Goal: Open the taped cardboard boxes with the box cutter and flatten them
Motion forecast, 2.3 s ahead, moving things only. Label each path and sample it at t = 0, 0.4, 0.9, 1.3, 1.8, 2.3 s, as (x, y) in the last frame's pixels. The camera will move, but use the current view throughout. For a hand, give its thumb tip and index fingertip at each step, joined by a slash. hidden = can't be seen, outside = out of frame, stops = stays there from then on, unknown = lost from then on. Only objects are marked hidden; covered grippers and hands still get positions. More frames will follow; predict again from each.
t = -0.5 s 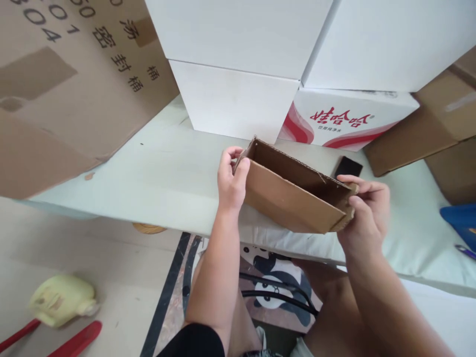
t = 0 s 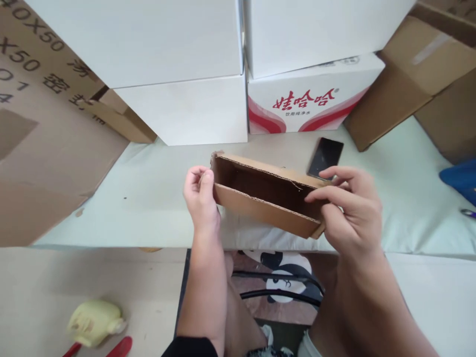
small brown cardboard box: (268, 195) (287, 199) (292, 194) (291, 196) (291, 197) (287, 201)
left hand: (211, 169)/(209, 175) (228, 186)/(223, 181) (233, 182)/(254, 181) (233, 176)/(249, 180) (243, 173)/(241, 175) (246, 172)/(235, 170)
right hand: (325, 201)/(305, 204) (342, 211)/(321, 182) (328, 197)/(321, 171) (333, 194)/(314, 174) (352, 200)/(355, 172) (314, 199)/(304, 203)

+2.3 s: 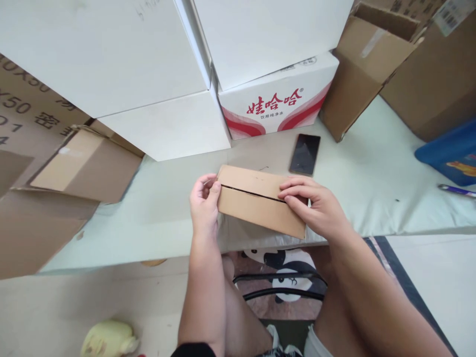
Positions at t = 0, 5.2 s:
left hand: (220, 179)/(214, 178) (210, 181)/(222, 182)
right hand: (284, 196)/(277, 200) (297, 183)/(287, 174)

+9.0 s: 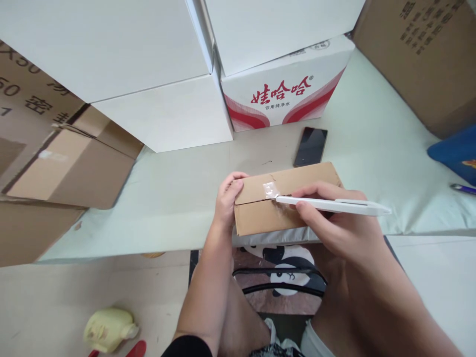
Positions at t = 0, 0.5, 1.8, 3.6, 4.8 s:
left hand: (245, 180)/(246, 181) (245, 179)/(246, 181) (244, 178)/(245, 181) (244, 179)/(245, 182) (234, 188)/(241, 181)
right hand: (298, 201)/(291, 206) (301, 200)/(296, 205) (300, 200)/(300, 207) (325, 177)/(325, 182) (343, 197)/(342, 176)

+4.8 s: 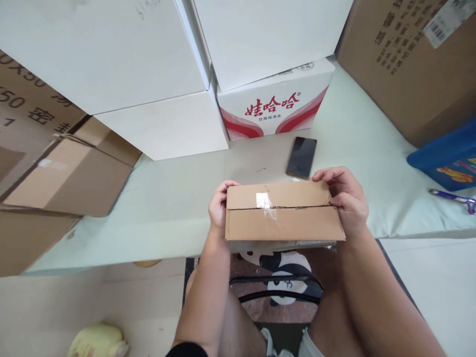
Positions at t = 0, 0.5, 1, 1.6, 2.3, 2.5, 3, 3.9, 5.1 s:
small brown cardboard box: (283, 210) (282, 210) (282, 210) (282, 210) (276, 210) (271, 211) (266, 213) stops
left hand: (229, 195)/(236, 188) (229, 194)/(235, 188) (229, 193)/(235, 189) (232, 205)/(236, 188) (224, 182)/(229, 187) (212, 179)/(218, 186) (210, 184)/(216, 188) (211, 182)/(218, 185) (213, 180)/(220, 185)
right hand: (329, 202)/(327, 183) (331, 203)/(328, 185) (329, 202)/(326, 189) (330, 201)/(336, 194) (325, 191)/(318, 196) (319, 200)/(307, 213) (332, 242)/(314, 267) (312, 214)/(303, 221) (302, 205)/(305, 208)

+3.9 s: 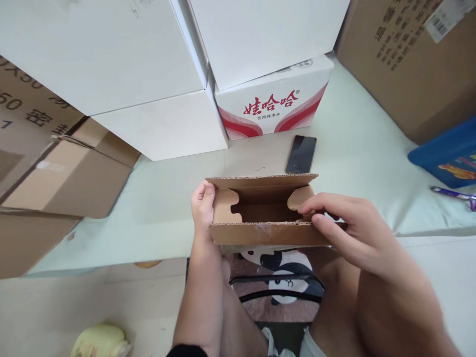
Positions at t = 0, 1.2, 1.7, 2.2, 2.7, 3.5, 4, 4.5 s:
small brown cardboard box: (264, 211) (266, 210) (267, 212) (268, 217) (267, 217) (262, 217) (268, 241) (263, 220)
left hand: (209, 182)/(216, 185) (211, 180)/(219, 185) (203, 182)/(215, 189) (209, 191)/(209, 199) (214, 208)/(213, 203) (215, 188)/(216, 188) (216, 210)/(220, 204) (204, 203)/(206, 200)
right hand: (312, 213)/(303, 220) (302, 204)/(305, 207) (299, 205)/(311, 206) (297, 206)/(312, 204) (293, 206)/(311, 199) (324, 231)/(326, 242) (309, 257)/(304, 281) (311, 237)/(307, 238)

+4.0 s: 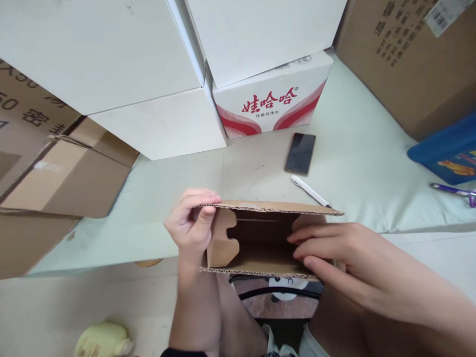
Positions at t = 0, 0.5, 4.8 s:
small brown cardboard box: (266, 239) (261, 218) (268, 207)
left hand: (214, 209)/(218, 203) (201, 202)/(204, 199) (186, 190)/(187, 197)
right hand: (307, 255)/(303, 278) (309, 234)/(306, 236) unknown

